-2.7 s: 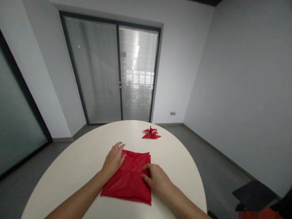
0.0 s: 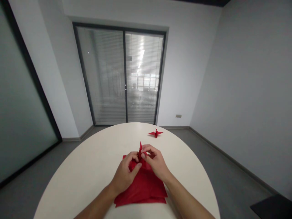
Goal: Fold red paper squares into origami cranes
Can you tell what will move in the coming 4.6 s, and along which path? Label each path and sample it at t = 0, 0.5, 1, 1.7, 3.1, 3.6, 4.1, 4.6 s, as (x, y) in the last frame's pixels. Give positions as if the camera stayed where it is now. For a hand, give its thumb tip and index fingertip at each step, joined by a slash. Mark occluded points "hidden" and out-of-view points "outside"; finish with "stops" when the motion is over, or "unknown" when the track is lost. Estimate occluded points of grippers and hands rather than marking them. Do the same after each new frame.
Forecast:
red origami paper crane: (140, 156) (142, 159) (145, 168) (133, 163) (139, 160) (139, 160) (142, 164) (145, 163)
left hand: (140, 163)/(139, 164) (140, 166)/(141, 155) (140, 164)/(141, 160) (130, 152)/(130, 155) (135, 157)/(131, 158) (136, 157)/(133, 159) (134, 155)/(132, 156) (137, 159)/(138, 153)
right hand: (141, 155)/(143, 154) (144, 153)/(146, 147) (145, 153)/(148, 152) (133, 174)/(137, 169) (145, 158)/(142, 156) (144, 157)/(142, 158) (150, 153)/(150, 152) (146, 154)/(145, 153)

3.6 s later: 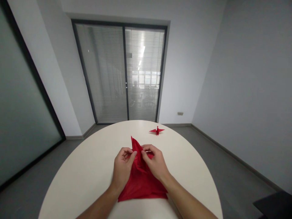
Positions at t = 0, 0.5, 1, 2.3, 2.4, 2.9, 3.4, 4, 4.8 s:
red origami paper crane: (138, 153) (141, 157) (144, 156) (138, 154) (138, 154) (139, 154) (139, 153) (140, 153) (148, 149)
left hand: (136, 151)/(133, 153) (134, 149)/(132, 150) (136, 153)/(138, 147) (136, 151)/(134, 152) (135, 151)/(133, 151) (135, 150)/(133, 151) (132, 148)/(131, 150) (132, 149)/(128, 145) (137, 152)/(138, 149)
right hand: (143, 151)/(142, 151) (149, 147)/(149, 147) (146, 148)/(144, 148) (143, 151)/(140, 150) (140, 155)/(140, 150) (145, 148)/(144, 147) (145, 150)/(146, 148) (153, 142)/(153, 142) (155, 141)/(156, 142)

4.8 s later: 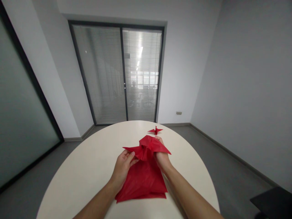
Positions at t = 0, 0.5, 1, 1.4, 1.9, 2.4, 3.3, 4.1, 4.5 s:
red origami paper crane: (146, 148) (141, 150) (138, 149) (140, 152) (139, 155) (137, 162) (134, 143) (141, 173) (142, 166)
left hand: (135, 152)/(136, 149) (131, 149)/(133, 150) (130, 149)/(130, 149) (114, 143)/(127, 143) (127, 150)/(127, 144) (120, 147)/(117, 145) (123, 145)/(123, 143) (138, 178)/(142, 161) (142, 190)/(146, 165)
right hand: (153, 141)/(154, 142) (148, 147)/(148, 134) (144, 151)/(151, 135) (148, 144)/(151, 133) (151, 142)/(148, 137) (151, 144)/(147, 139) (152, 150)/(147, 147) (154, 173)/(144, 159) (154, 130)/(158, 125)

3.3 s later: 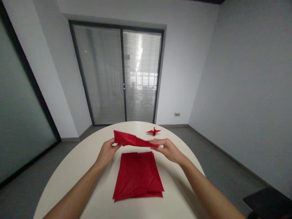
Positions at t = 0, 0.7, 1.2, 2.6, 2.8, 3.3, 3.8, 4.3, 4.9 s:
red origami paper crane: (136, 141) (141, 168) (142, 160) (145, 184) stops
red origami paper crane: (154, 132) (154, 132) (153, 129) (144, 155) (143, 155) (143, 156) (140, 154) (139, 154) (141, 156)
left hand: (124, 143)/(124, 141) (138, 175)/(142, 159) (142, 187)/(146, 164) (140, 161)/(140, 161) (140, 159)/(138, 152) (142, 160)/(139, 161) (140, 157)/(136, 158) (137, 155)/(136, 158) (136, 158)/(137, 157)
right hand: (152, 148)/(147, 146) (154, 170)/(144, 157) (153, 130)/(158, 125) (146, 151)/(141, 153) (146, 150)/(140, 156) (145, 152)/(140, 151) (145, 155)/(148, 142) (143, 153)/(143, 151) (141, 158)/(144, 148)

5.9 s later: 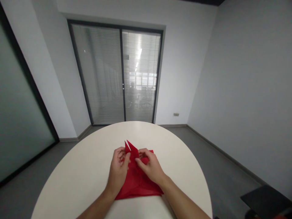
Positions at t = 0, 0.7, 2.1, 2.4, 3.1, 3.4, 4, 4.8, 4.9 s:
red origami paper crane: (132, 155) (131, 154) (134, 157) (134, 154) (136, 156) (137, 160) (137, 161) stops
left hand: (129, 153)/(127, 151) (132, 153)/(132, 154) (134, 155)/(132, 154) (131, 153)/(130, 152) (130, 152)/(127, 147) (133, 155)/(132, 154) (137, 158)/(133, 157) stops
right hand: (137, 159)/(136, 154) (135, 157)/(135, 155) (139, 152)/(136, 151) (143, 151)/(141, 152) (148, 151)/(142, 150) (149, 151)/(146, 153) (147, 154)/(143, 156) (152, 154)/(150, 156) (151, 154)/(150, 155)

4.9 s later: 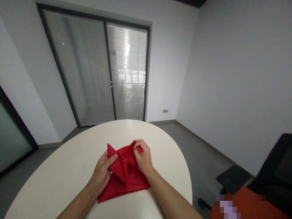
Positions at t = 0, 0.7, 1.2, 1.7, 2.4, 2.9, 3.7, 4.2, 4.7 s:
red origami paper crane: (122, 160) (122, 159) (126, 151) (119, 149) (124, 148) (123, 155) (119, 155) (122, 151) (123, 150)
left hand: (119, 155)/(118, 153) (116, 155)/(116, 157) (117, 152)/(117, 158) (115, 151)/(114, 163) (113, 155)/(114, 151) (110, 149)/(118, 150) (114, 152)/(117, 145) (111, 153)/(115, 146) (108, 146)/(113, 145)
right hand: (137, 150)/(134, 151) (134, 147)/(138, 144) (138, 143)/(138, 142) (132, 144)/(135, 134) (137, 141)/(138, 132) (130, 151)/(134, 132) (129, 147)/(130, 136) (133, 142)/(137, 132) (133, 140)/(135, 139)

